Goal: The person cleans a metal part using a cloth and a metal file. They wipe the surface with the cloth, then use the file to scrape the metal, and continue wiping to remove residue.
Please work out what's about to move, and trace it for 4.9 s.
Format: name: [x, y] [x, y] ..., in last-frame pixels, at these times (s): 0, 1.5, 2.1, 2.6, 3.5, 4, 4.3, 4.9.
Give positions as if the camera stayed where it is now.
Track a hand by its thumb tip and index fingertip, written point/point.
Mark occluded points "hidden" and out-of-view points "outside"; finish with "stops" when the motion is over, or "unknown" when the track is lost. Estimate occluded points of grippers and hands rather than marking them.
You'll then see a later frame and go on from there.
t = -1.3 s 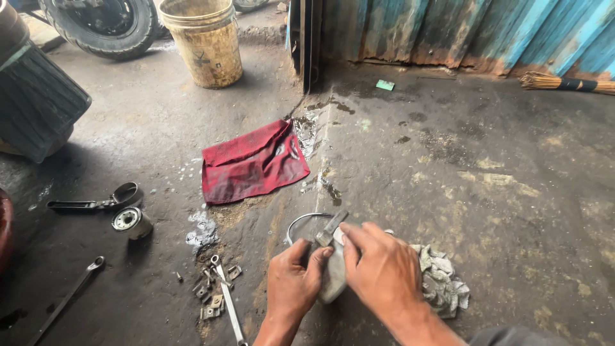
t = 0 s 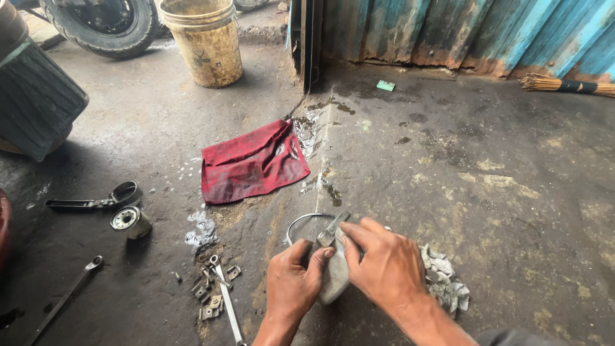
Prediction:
grey metal cover: [332, 264] [334, 258] [320, 282] [353, 280] [316, 257] [304, 307] [314, 285] [328, 260]
dirty grey-white cloth: [443, 281] [443, 281] [370, 245] [386, 218] [426, 261] stops
flat metal file: [341, 235] [359, 232] hidden hidden [389, 225] [377, 225] [370, 224] [354, 224]
grey gasket ring: [311, 231] [311, 231] [311, 231] [311, 231] [311, 231] [316, 239] [305, 171] [305, 171]
left hand: [330, 248]/[318, 255] [326, 245]/[312, 254] [325, 261]/[314, 262] [338, 268]/[326, 268] [302, 247]/[278, 257] [305, 292]/[288, 288] [311, 268]/[299, 267] [324, 257]/[300, 264]
right hand: [349, 235]/[347, 222] [354, 231]/[352, 220] [390, 246]/[386, 231] [390, 202]/[392, 200] [381, 224]/[388, 216] [341, 277]/[334, 272] [356, 238]/[360, 222] [350, 222]/[353, 212]

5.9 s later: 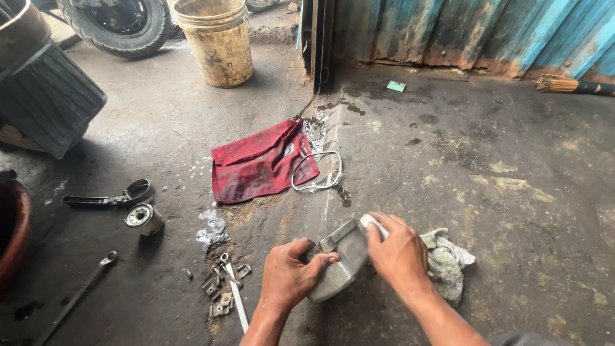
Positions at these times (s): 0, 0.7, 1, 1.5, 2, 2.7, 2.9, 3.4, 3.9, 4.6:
flat metal file: [374, 226] [354, 229] [357, 229] [367, 237] [349, 242] [357, 239] [362, 237] [353, 241] [354, 244] [358, 236]
right hand: [369, 224]/[370, 213] [356, 229]/[359, 221] [352, 234]/[353, 225] [361, 235]/[363, 224] [348, 244]/[352, 232] [355, 243]/[353, 223] [364, 240]/[358, 220] [353, 244]/[348, 228] [353, 242]/[350, 226] [354, 239]/[351, 222]

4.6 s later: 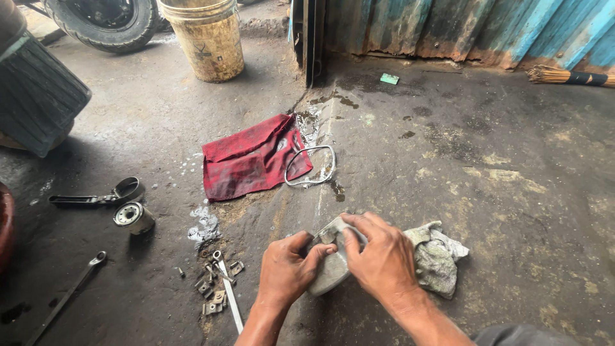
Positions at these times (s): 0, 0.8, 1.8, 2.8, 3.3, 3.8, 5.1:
dirty grey-white cloth: [437, 258] [413, 247] [331, 207] [346, 343] stops
flat metal file: [351, 231] hidden hidden [379, 255] [382, 260] [362, 273] [332, 234]
left hand: [332, 246]/[307, 257] [331, 247]/[306, 257] [321, 248]/[297, 257] [324, 247]/[305, 256] [325, 246]/[309, 254] [322, 245]/[307, 254] [320, 242]/[305, 251]
right hand: [347, 233]/[343, 217] [406, 232]/[421, 212] [339, 209]/[351, 210] [380, 262]/[376, 239] [366, 229]/[364, 226] [344, 233]/[341, 246] [343, 232]/[342, 220]

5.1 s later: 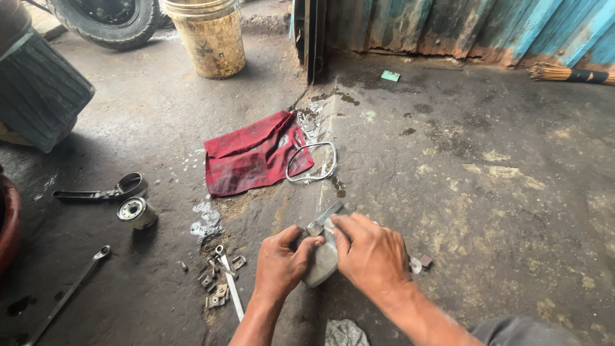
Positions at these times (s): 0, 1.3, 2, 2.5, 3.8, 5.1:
right hand: [344, 226]/[342, 215] [337, 218]/[337, 209] [334, 219]/[333, 214] [332, 226]/[331, 215] [328, 230]/[328, 218] [335, 230]/[333, 222]

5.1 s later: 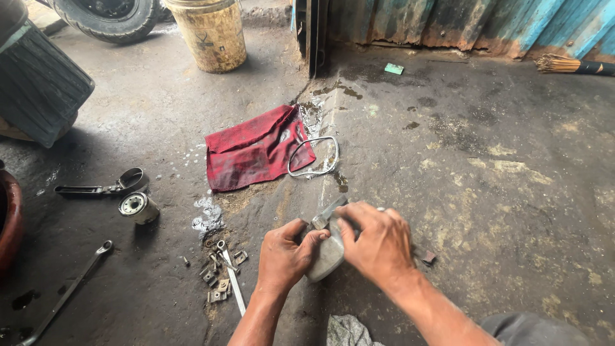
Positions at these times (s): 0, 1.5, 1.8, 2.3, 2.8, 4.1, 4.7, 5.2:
grey metal cover: [327, 246] [343, 235] [336, 241] [329, 242] [335, 241] [347, 238] [336, 238] [330, 238]
flat metal file: hidden [380, 205] hidden hidden hidden [391, 201] [412, 239] [412, 239]
left hand: [326, 232]/[310, 238] [330, 238]/[328, 246] [330, 239]/[325, 248] [329, 237]/[327, 240] [333, 237]/[327, 245] [345, 254]/[330, 245] [350, 278]/[340, 245] [352, 276]/[342, 245]
right hand: [339, 225]/[337, 217] [371, 206]/[369, 195] [356, 210]/[356, 198] [335, 225]/[327, 213] [339, 214]/[337, 207] [382, 204]/[384, 196] [341, 226]/[335, 209] [340, 227]/[334, 215]

